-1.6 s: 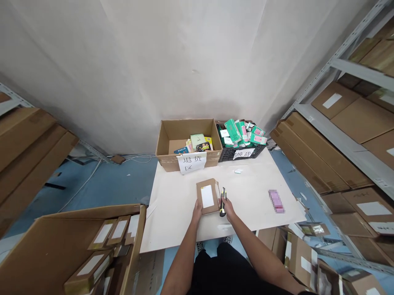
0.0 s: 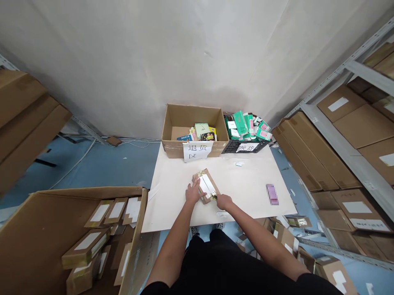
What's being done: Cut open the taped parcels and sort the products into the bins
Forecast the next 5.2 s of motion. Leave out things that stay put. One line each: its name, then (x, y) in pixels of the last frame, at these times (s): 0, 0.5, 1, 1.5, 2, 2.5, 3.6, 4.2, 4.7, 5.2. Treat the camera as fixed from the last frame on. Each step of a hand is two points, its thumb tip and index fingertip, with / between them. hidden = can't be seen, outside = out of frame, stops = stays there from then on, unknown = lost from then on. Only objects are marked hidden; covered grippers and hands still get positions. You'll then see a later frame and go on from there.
black and yellow utility knife: (215, 197) (224, 184) (226, 188) (224, 192) (225, 191) (224, 176) (224, 184) (227, 187) (227, 186) (237, 195)
left hand: (205, 193)/(200, 178) (207, 192)/(201, 183) (207, 192)/(206, 182) (208, 194)/(205, 183) (200, 187)/(201, 178) (200, 194)/(207, 187) (209, 198)/(207, 185) stops
right hand: (215, 201)/(215, 199) (216, 187)/(223, 187) (225, 189)/(226, 190) (225, 195)/(225, 195) (219, 192)/(223, 194) (216, 180)/(222, 180) (225, 186)/(225, 185) (230, 193)/(229, 190) (226, 191)/(227, 187) (236, 196)/(236, 198)

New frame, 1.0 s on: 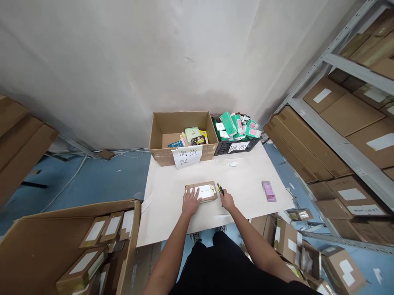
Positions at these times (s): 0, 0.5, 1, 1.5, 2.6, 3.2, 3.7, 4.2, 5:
small taped cardboard parcel: (202, 193) (201, 192) (203, 192) (202, 195) (205, 193) (207, 194) (206, 193) (207, 194) (211, 193)
black and yellow utility knife: (221, 191) (219, 195) (220, 194) (218, 179) (219, 187) (222, 189) (222, 188) (233, 197) (245, 186)
right hand: (220, 192)/(221, 193) (220, 198)/(221, 198) (215, 196)/(219, 197) (210, 184)/(216, 183) (220, 188)/(219, 187) (225, 195)/(224, 192) (221, 194)/(222, 189) (231, 197)/(232, 200) (227, 191)/(229, 187)

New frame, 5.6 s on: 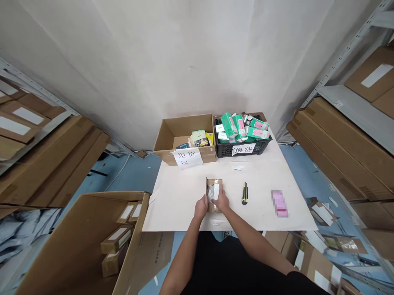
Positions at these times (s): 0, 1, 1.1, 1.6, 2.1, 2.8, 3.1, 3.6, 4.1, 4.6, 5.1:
green and pink product box: hidden hidden hidden hidden hidden hidden hidden hidden (216, 186) (218, 192) (219, 199)
white packing paper: hidden (213, 196) (213, 196) (213, 196) (213, 196) (212, 196) (213, 192) (214, 191) (215, 195) (214, 193) (213, 188)
left hand: (205, 197)/(207, 198) (204, 198)/(205, 195) (203, 199)/(204, 196) (204, 198)/(207, 193) (210, 213)/(210, 212) (211, 213)/(210, 212) (214, 213)/(213, 212) (216, 216)/(217, 199) (215, 215)/(216, 197) (214, 215)/(213, 196) (217, 216)/(216, 206)
right hand: (214, 199)/(221, 184) (216, 191)/(224, 179) (215, 187)/(221, 177) (226, 188)/(226, 180) (220, 191)/(215, 179) (216, 195)/(210, 184) (216, 207)/(210, 192) (216, 197)/(210, 188) (213, 194)/(211, 189) (216, 192)/(215, 182) (218, 188)/(216, 182)

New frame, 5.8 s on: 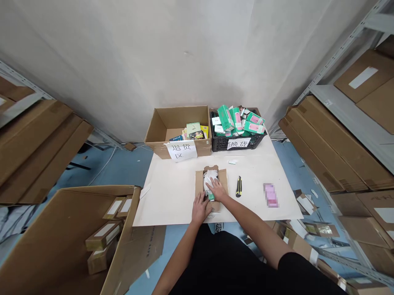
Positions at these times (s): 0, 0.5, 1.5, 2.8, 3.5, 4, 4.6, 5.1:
small taped cardboard parcel: (211, 187) (210, 186) (209, 186) (210, 186) (203, 181) (186, 182) (178, 184) (180, 184)
green and pink product box: (211, 194) (213, 187) (211, 185) (211, 184) (208, 182) (220, 181) (219, 189) (221, 184)
white packing paper: (211, 179) (208, 177) (182, 183) stops
left hand: (210, 208)/(210, 200) (209, 206)/(210, 200) (209, 206)/(209, 199) (207, 200)/(208, 195) (200, 197)/(202, 191) (183, 198)/(185, 193) (188, 196)/(187, 186) (215, 190)/(223, 178)
right hand: (214, 199)/(206, 184) (216, 184)/(212, 174) (215, 182)/(211, 178) (212, 181)/(210, 176) (209, 183)/(206, 179) (222, 180)/(219, 176) (216, 187)/(220, 181) (222, 191)/(224, 172)

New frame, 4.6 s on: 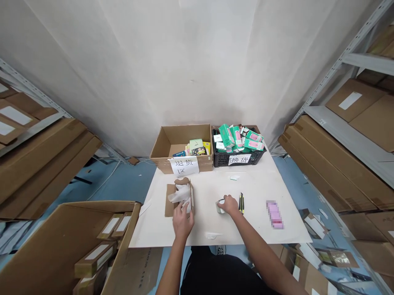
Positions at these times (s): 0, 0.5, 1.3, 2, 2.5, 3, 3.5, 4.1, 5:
green and pink product box: (222, 206) (224, 201) (223, 204) (221, 205) (215, 199) (221, 204) stops
white tumbler with silver lid: hidden hidden (223, 203) (221, 203) (220, 194) (223, 186) (222, 176) stops
left hand: (190, 213)/(189, 202) (217, 207)/(225, 195) (221, 213)/(222, 196) (220, 211)/(222, 198) (216, 203)/(215, 191) (221, 196)/(210, 174) (226, 177)/(211, 153) (230, 172)/(212, 152) (229, 172)/(210, 151)
right hand: (219, 204)/(223, 198) (224, 208)/(226, 188) (226, 198)/(230, 190) (221, 207)/(223, 199) (219, 198)/(221, 189) (221, 186)/(224, 170) (221, 192)/(227, 165) (222, 193)/(232, 166) (221, 194)/(237, 168)

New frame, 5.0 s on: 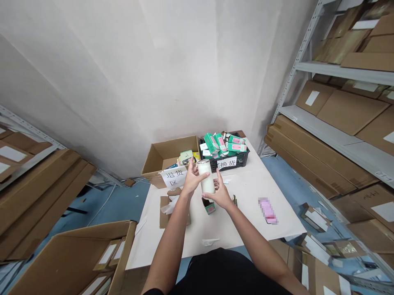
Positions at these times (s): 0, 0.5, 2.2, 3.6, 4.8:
green and pink product box: (209, 206) (209, 206) (207, 206) (207, 205) (217, 140)
white tumbler with silver lid: (206, 178) (206, 187) (208, 205) hidden hidden
left hand: (207, 173)/(191, 158) (206, 180)/(204, 165) (204, 198)/(207, 199) (208, 211)/(207, 203) (216, 141)/(212, 137)
right hand: (203, 194)/(217, 169) (206, 200)/(214, 174) (209, 210)/(208, 204) (212, 210)/(212, 200) (221, 143)/(222, 138)

